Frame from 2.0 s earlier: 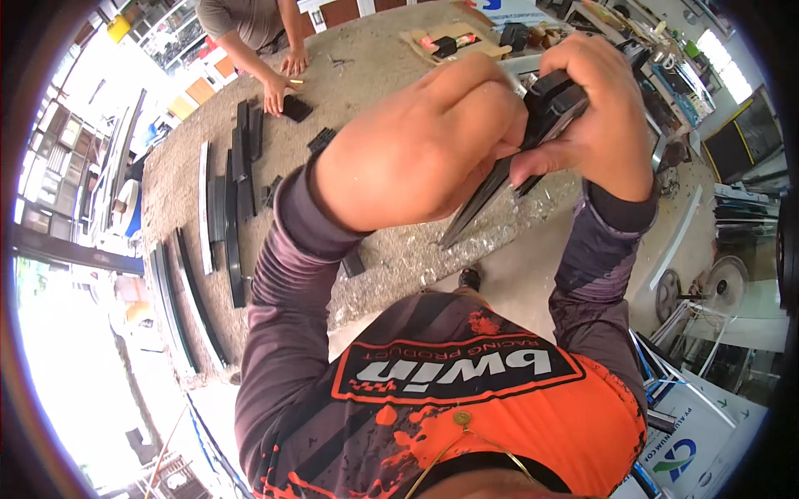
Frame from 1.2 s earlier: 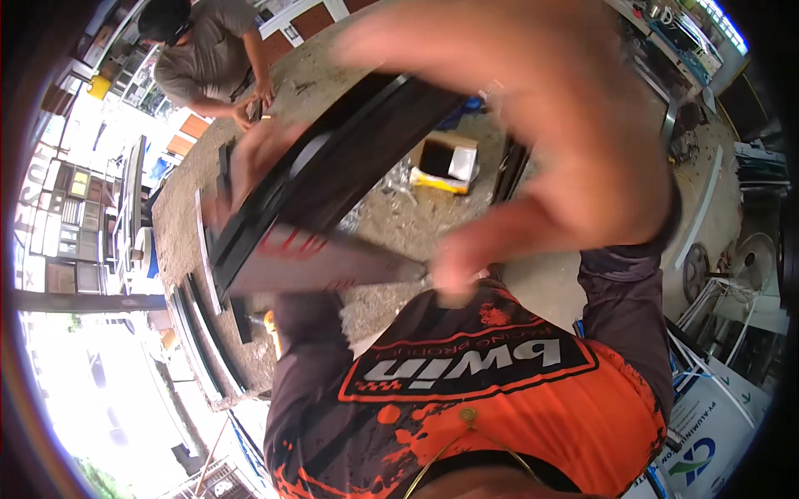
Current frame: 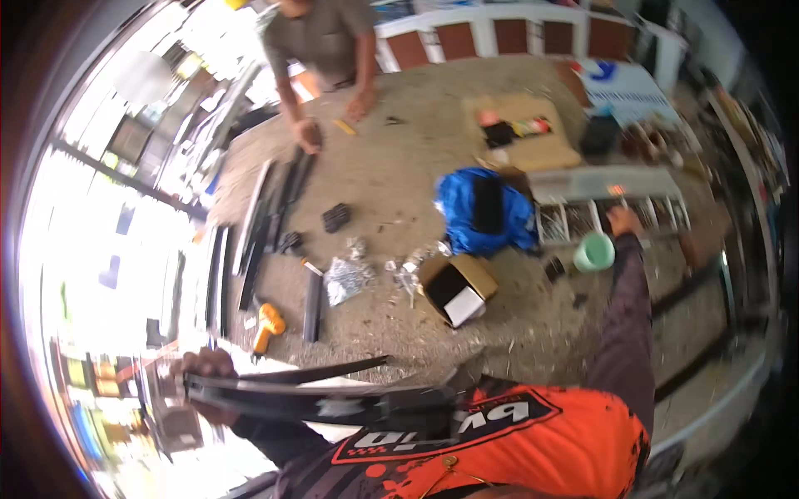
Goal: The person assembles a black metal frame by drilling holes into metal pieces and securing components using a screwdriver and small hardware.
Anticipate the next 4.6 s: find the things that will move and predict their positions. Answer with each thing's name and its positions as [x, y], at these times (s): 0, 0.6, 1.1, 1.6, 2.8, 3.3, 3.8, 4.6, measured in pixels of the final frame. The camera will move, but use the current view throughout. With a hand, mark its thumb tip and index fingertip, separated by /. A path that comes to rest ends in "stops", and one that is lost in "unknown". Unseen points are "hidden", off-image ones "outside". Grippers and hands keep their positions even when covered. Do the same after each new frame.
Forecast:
black metal frame: [337, 397] [332, 384] [238, 393] [261, 363] [230, 412] [237, 406] [228, 404] [232, 409]
yellow cordless drill: [266, 324] [266, 324] [266, 324] [266, 324] [266, 324] [264, 330] [282, 324] [235, 387]
left hand: [186, 399]/[189, 374] [177, 426]/[181, 370] [124, 326]/[180, 262] [236, 303]/[253, 293] [238, 416]/[231, 401] [301, 335]/[279, 310] [276, 340]/[266, 322] [212, 385]/[232, 368]
right hand: [603, 211]/[607, 208] [653, 148]/[651, 148] [159, 316]/[150, 311] [201, 384]/[234, 334] [241, 406]/[204, 397] [229, 409]/[218, 408] [231, 411]/[197, 394] [244, 403]/[212, 399]

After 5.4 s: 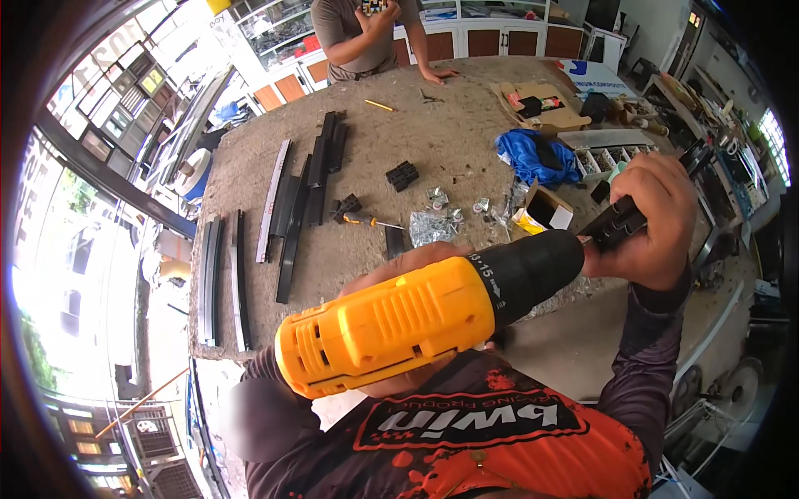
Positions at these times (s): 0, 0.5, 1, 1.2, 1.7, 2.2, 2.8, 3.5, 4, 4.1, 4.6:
black metal frame: [609, 227] [609, 213] [608, 213] [608, 212] [610, 210] [601, 222] [590, 223] [594, 246] [559, 275] [538, 281] [561, 273]
yellow cordless drill: [418, 314] [433, 297] [419, 296] [421, 298] [429, 290] [426, 278] [298, 310] [360, 334] stops
left hand: [464, 343]/[467, 265] [443, 304]/[427, 251] [436, 342]/[407, 245] [441, 334]/[410, 241] [454, 330]/[446, 248] [446, 315]/[457, 235] [324, 324]/[307, 290] [425, 320]/[402, 255] [511, 251]/[501, 230] [488, 255]/[478, 235] [368, 292]/[364, 269]
right hand: [579, 237]/[627, 197] [620, 241]/[637, 176] [614, 244]/[641, 180] [613, 243]/[643, 181] [614, 239]/[633, 176] [610, 233]/[624, 171] [611, 227]/[615, 143] [740, 244]/[723, 237] [593, 272]/[588, 272] [598, 271]/[603, 262] [604, 240]/[625, 215]

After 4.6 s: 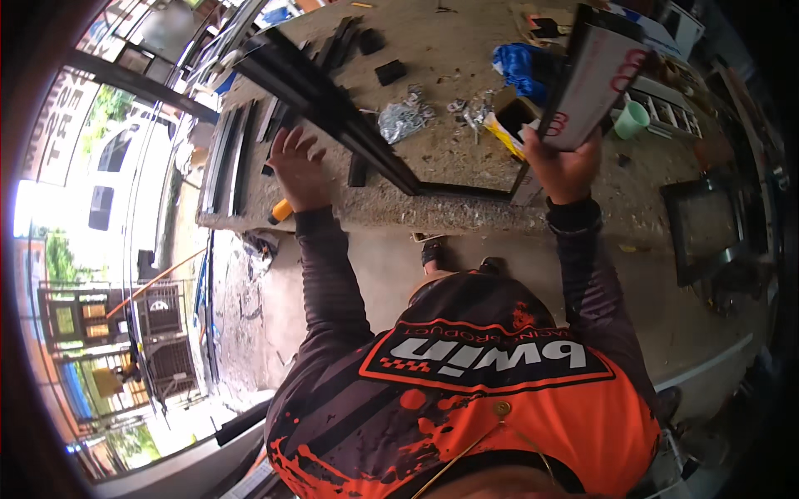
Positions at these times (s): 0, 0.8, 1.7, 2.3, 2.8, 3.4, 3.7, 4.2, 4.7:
black metal frame: [449, 156] [424, 143] [398, 114] [405, 107] [374, 96] [365, 102] [380, 79] [395, 88] [442, 96]
short black metal rail: [358, 165] [328, 156] outside outside outside [389, 19] [396, 14] [412, 14] [476, 31]
left hand: [285, 155]/[289, 137] [307, 151]/[331, 145] outside outside [290, 61]/outside [286, 68]/[265, 16] [296, 64]/[279, 17] [324, 53]/[304, 17] [347, 73]/[330, 34]
right hand: [521, 134]/[557, 109] [532, 126]/[611, 85] [547, 49]/outside [548, 42]/outside [563, 48]/outside [553, 69]/outside [529, 69]/[674, 6] [560, 34]/outside [568, 76]/[665, 34]

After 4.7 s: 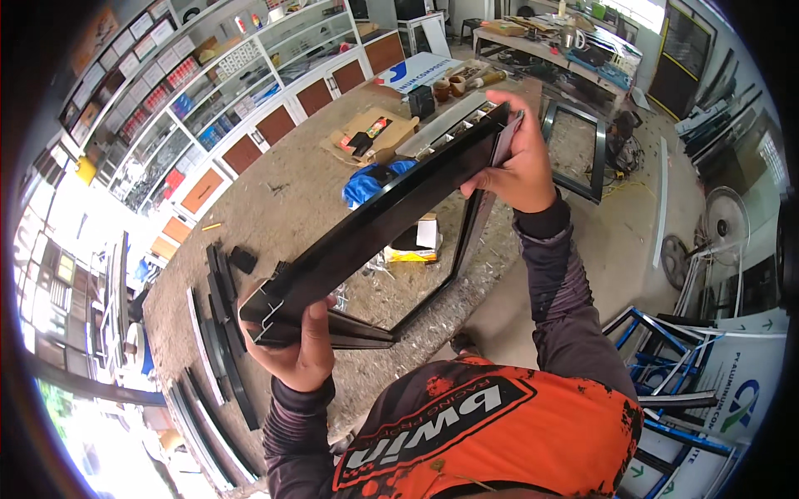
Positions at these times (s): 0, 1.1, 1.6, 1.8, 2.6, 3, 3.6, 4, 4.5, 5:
black metal frame: [406, 274] [333, 289] [318, 290] [316, 279] [325, 262] [361, 205] [385, 220] [418, 209] [421, 286] [435, 298]
short black metal rail: [393, 210] [337, 246] [330, 240] [331, 228] [357, 189] [394, 143] [386, 185] [421, 190] [380, 304] [389, 340]
black plastic corner cap: hidden hidden hidden hidden [276, 225] [267, 233] [275, 267] [266, 282] stops
left hand: [318, 305]/[275, 279] [363, 310]/[340, 281] [299, 267]/[297, 264] [296, 269]/[293, 266] [288, 238]/[253, 204] [288, 252]/[250, 228] [306, 261]/[236, 253] [284, 292]/[230, 288] [256, 315]/[216, 300] [241, 308]/[215, 300]
right hand: [460, 190]/[487, 95] [340, 301]/[332, 209] [328, 298]/[332, 200] [323, 290]/[329, 206] [318, 289]/[285, 167] [318, 290]/[279, 169] [494, 255]/[490, 217] [526, 120]/[517, 116] [474, 128]/[477, 132] [466, 147]/[464, 147]

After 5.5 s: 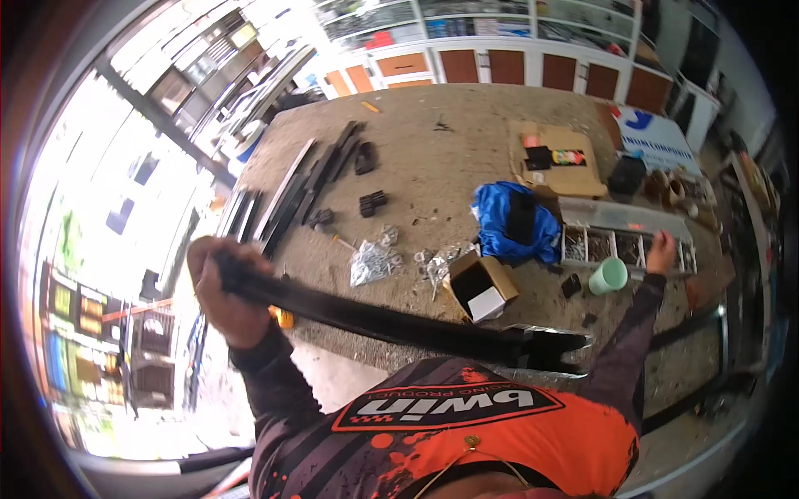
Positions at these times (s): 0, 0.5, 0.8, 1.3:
black metal frame: [412, 327] [353, 324] [316, 329] [271, 317]
short black metal rail: [393, 324] [364, 286] [327, 296] [269, 269]
black plastic corner cap: [231, 268] [243, 249] [239, 251] hidden
left hand: [206, 260]/[221, 243] [228, 243]/[236, 235] [213, 243]/[238, 219] [229, 209]/[252, 214]
right hand: [659, 236]/[662, 231] [722, 400]/[728, 366] [369, 473]/[356, 404] [201, 238]/[210, 230]

